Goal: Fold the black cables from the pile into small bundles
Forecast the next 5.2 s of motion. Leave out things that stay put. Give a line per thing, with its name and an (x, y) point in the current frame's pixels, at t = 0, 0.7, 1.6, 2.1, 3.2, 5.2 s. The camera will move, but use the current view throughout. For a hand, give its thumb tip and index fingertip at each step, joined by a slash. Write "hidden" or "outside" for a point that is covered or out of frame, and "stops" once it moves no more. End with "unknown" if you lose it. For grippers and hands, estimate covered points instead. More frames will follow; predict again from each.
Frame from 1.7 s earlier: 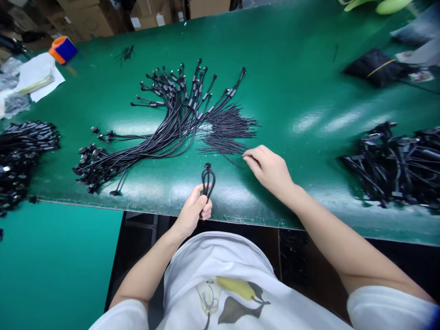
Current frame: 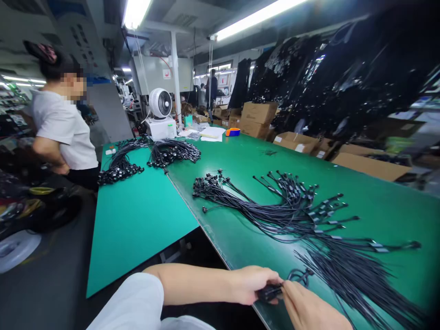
black cable: (280, 287) (292, 300) (298, 281) (306, 287) (325, 321) hidden
left hand: (281, 284)/(284, 288) (284, 295)/(290, 302) (320, 303)/(302, 316) (317, 297)/(313, 303) (307, 285)/(324, 289) (238, 211)/(239, 211)

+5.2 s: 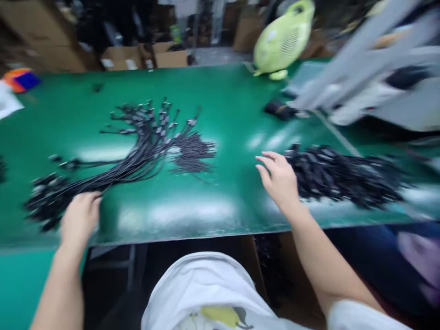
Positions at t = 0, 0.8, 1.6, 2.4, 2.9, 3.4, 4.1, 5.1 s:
black cable: hidden hidden hidden hidden (56, 265) (83, 183) (185, 201) (157, 218)
left hand: (103, 198)/(107, 195) (125, 173)/(124, 167) unknown
right hand: (258, 167)/(254, 160) (178, 203)/(181, 212) (210, 222)/(213, 219) (217, 232)/(216, 222) (208, 251)/(207, 256) (162, 117)/(166, 116) (195, 196)/(202, 180) (183, 235)/(195, 230)

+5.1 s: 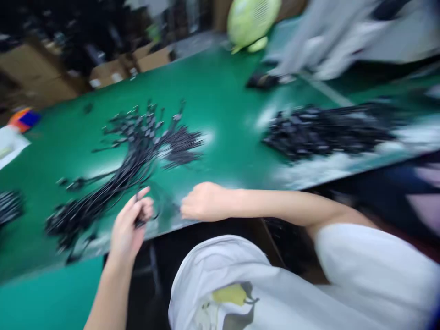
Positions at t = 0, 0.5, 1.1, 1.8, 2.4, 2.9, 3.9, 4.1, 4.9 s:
black cable: (153, 209) (182, 188) (176, 203) (184, 220) (182, 222) (187, 253) (167, 217) (176, 210) hidden
left hand: (141, 204)/(144, 193) (222, 184)/(224, 173) (164, 203)/(172, 217) (201, 231)/(194, 223) (199, 229)/(200, 238) (190, 226)/(202, 241) (170, 220)/(176, 217) (176, 213)/(181, 208) (180, 216)/(186, 216)
right hand: (179, 220)/(191, 214) (191, 202)/(195, 199) (182, 195)/(186, 206) (177, 210)/(176, 212) (165, 216)/(169, 216) (155, 210)/(162, 217) (193, 173)/(194, 171) (187, 204)/(183, 202) (178, 224)/(184, 221)

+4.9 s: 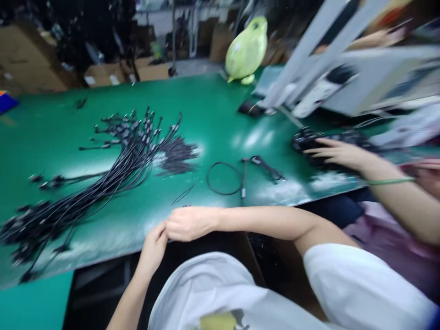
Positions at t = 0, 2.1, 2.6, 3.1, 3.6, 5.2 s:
black cable: hidden (157, 232) (158, 212) (153, 217) (155, 215) hidden
left hand: (172, 226)/(177, 228) (153, 218)/(158, 219) (174, 222)/(171, 223) (159, 221)/(175, 209) (163, 218)/(177, 215) (212, 221)/(217, 214)
right hand: (169, 236)/(175, 232) (165, 231)/(167, 230) (169, 220)/(174, 226) (166, 220)/(168, 222) (164, 221)/(169, 214) (250, 170)/(251, 170)

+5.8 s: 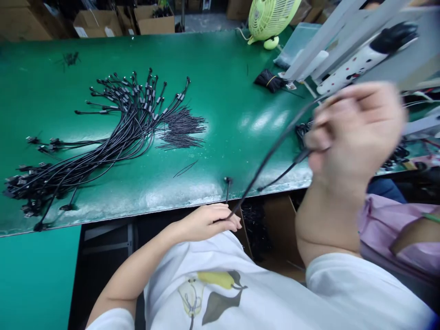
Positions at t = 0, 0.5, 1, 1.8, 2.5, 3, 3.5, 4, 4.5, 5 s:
black cable: (272, 154) (204, 148) (192, 196) (176, 181) (167, 185) (172, 188) (175, 189) (180, 195) (183, 183) (178, 189)
left hand: (234, 223)/(236, 230) (163, 194)/(167, 198) (177, 190)/(184, 190) (143, 181)/(152, 185) (165, 193)/(174, 192) (156, 189)/(165, 202) (176, 197)/(178, 202) (189, 211)/(178, 195) (192, 203)/(190, 195) (186, 201)/(188, 204)

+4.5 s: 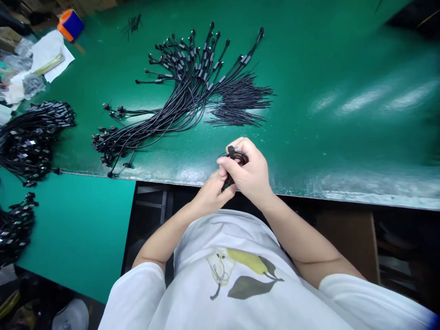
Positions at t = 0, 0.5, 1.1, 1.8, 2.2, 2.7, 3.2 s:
black cable: (234, 163) (228, 168) (234, 171) (239, 172) (235, 173) (236, 184) (209, 160)
thin black twist tie: (230, 150) (230, 150) (230, 150) (230, 150) (230, 150) (230, 150) (237, 142)
left hand: (241, 187)/(239, 178) (238, 182)/(235, 187) (230, 170)/(244, 183) (245, 177)/(245, 185) (236, 167)/(242, 178) (238, 177)/(240, 192) (209, 161)/(213, 171)
right hand: (217, 154)/(229, 158) (234, 147)/(227, 161) (232, 127)/(227, 134) (224, 142)/(228, 143) (226, 136)/(228, 136) (229, 147)/(227, 155) (253, 145)/(256, 146)

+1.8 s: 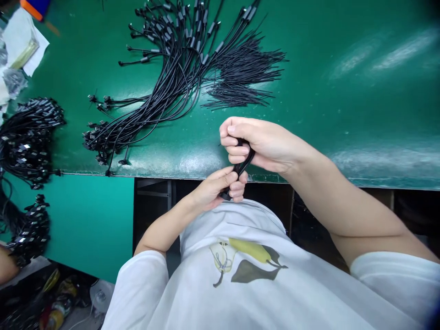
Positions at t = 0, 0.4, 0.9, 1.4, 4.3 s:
black cable: (239, 168) (235, 167) (236, 181) (206, 154) (209, 176)
left hand: (245, 174)/(246, 180) (237, 159)/(244, 171) (238, 172)/(242, 187) (205, 156)/(211, 166) (217, 180)/(218, 152)
right hand: (220, 134)/(225, 134) (222, 125)/(224, 125) (225, 140)/(224, 150) (257, 129)/(261, 130) unknown

